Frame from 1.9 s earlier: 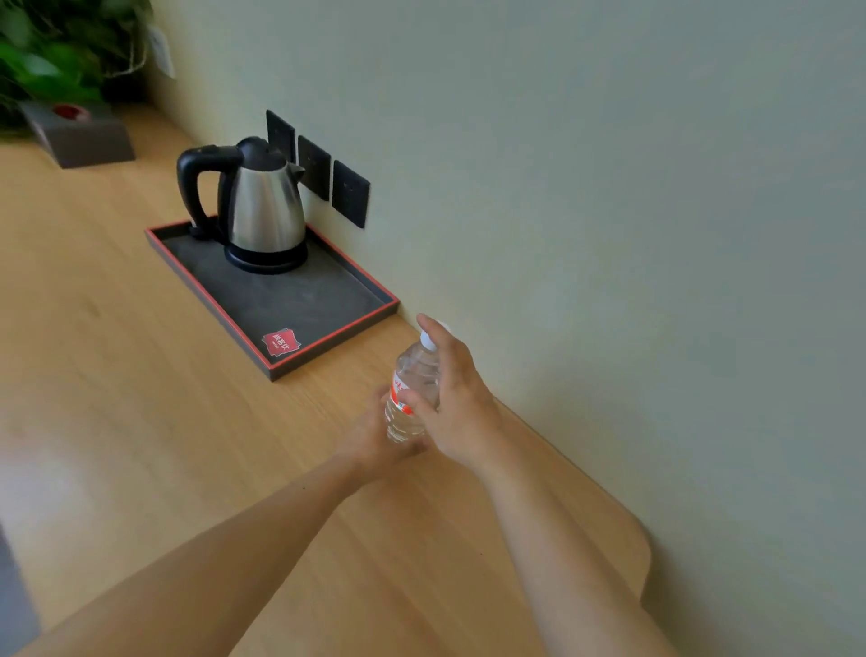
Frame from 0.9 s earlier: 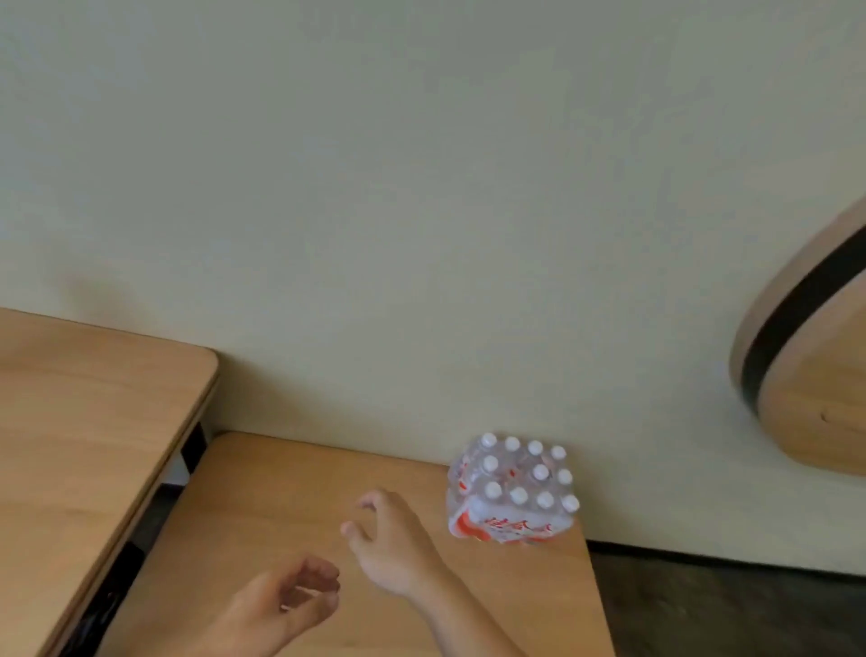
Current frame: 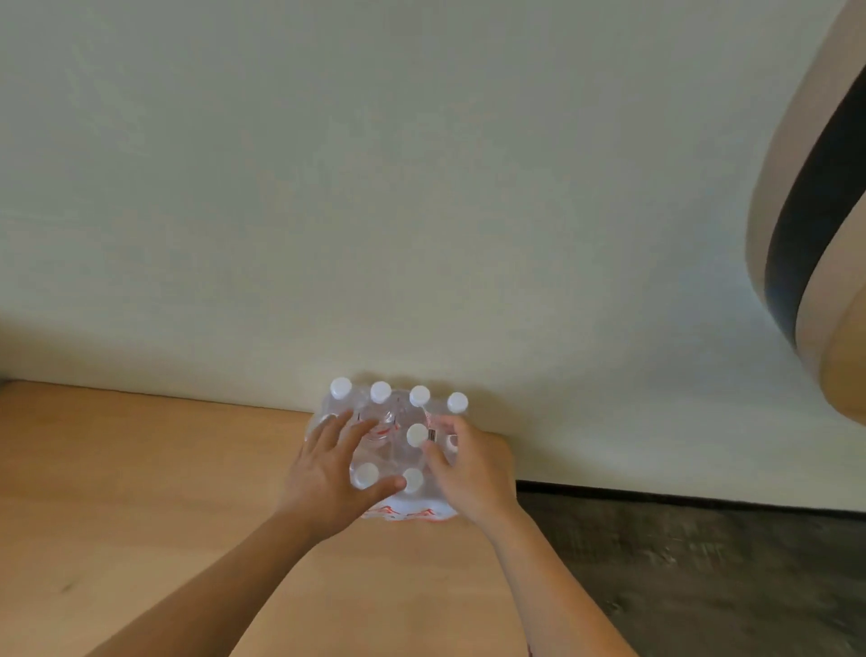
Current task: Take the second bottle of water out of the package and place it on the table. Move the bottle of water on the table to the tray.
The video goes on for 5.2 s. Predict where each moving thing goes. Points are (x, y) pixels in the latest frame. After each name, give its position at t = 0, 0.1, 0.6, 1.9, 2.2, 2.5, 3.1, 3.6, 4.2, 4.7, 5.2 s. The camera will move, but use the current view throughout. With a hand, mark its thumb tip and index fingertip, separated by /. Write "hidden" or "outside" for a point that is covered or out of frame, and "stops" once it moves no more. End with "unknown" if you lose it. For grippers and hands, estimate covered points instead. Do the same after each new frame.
clear water bottle with red-and-white label: (415, 443) (415, 443) (413, 443) (228, 367) hidden hidden hidden hidden hidden outside outside
left hand: (404, 481)/(378, 417) (405, 477)/(377, 400) (399, 477)/(379, 426) (333, 462)/(286, 371) outside unknown
right hand: (428, 438)/(432, 422) (418, 431)/(420, 417) (396, 444)/(400, 421) unknown

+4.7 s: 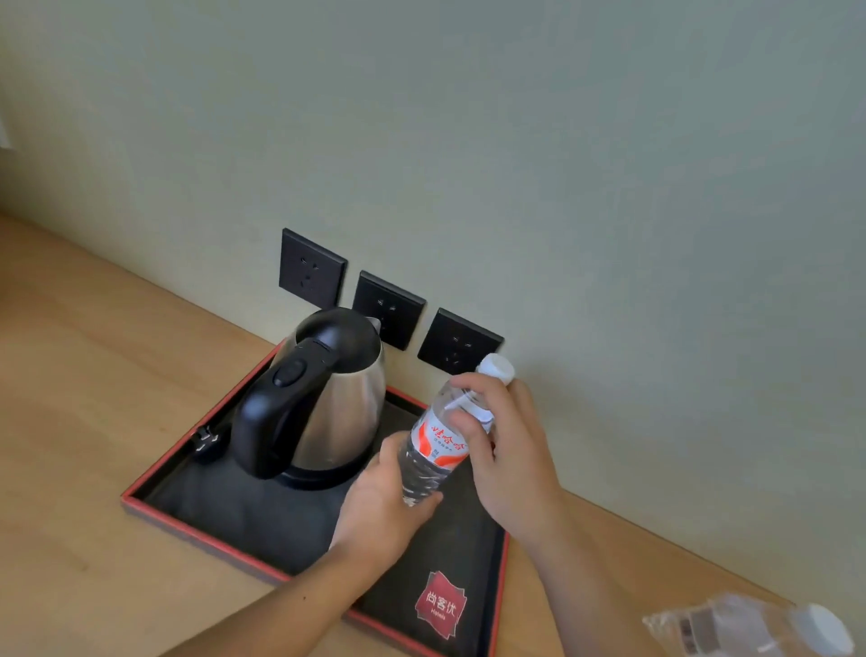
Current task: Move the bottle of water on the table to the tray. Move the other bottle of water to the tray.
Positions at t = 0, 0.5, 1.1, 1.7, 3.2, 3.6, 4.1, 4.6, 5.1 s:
clear water bottle with red-and-white label: (737, 631) (737, 631) (737, 631) (737, 631) (736, 646) (675, 535) (524, 430) (513, 421) (512, 419)
clear water bottle with red-and-white label: (447, 432) (436, 396) (439, 403) (448, 394) stops
left hand: (441, 496)/(417, 436) (443, 451)/(416, 402) (432, 465)/(413, 407) (434, 454)/(416, 404) outside/(650, 607) (661, 595)/(613, 523) (519, 486)/(491, 437) (509, 473)/(481, 424) (510, 471)/(477, 420)
right hand: (449, 413)/(447, 388) (439, 384)/(427, 355) (450, 404)/(434, 362) (459, 398)/(440, 356) (746, 654)/(768, 612) (684, 525)/(691, 490) (524, 411)/(537, 390) (511, 410)/(528, 392) (507, 408)/(526, 386)

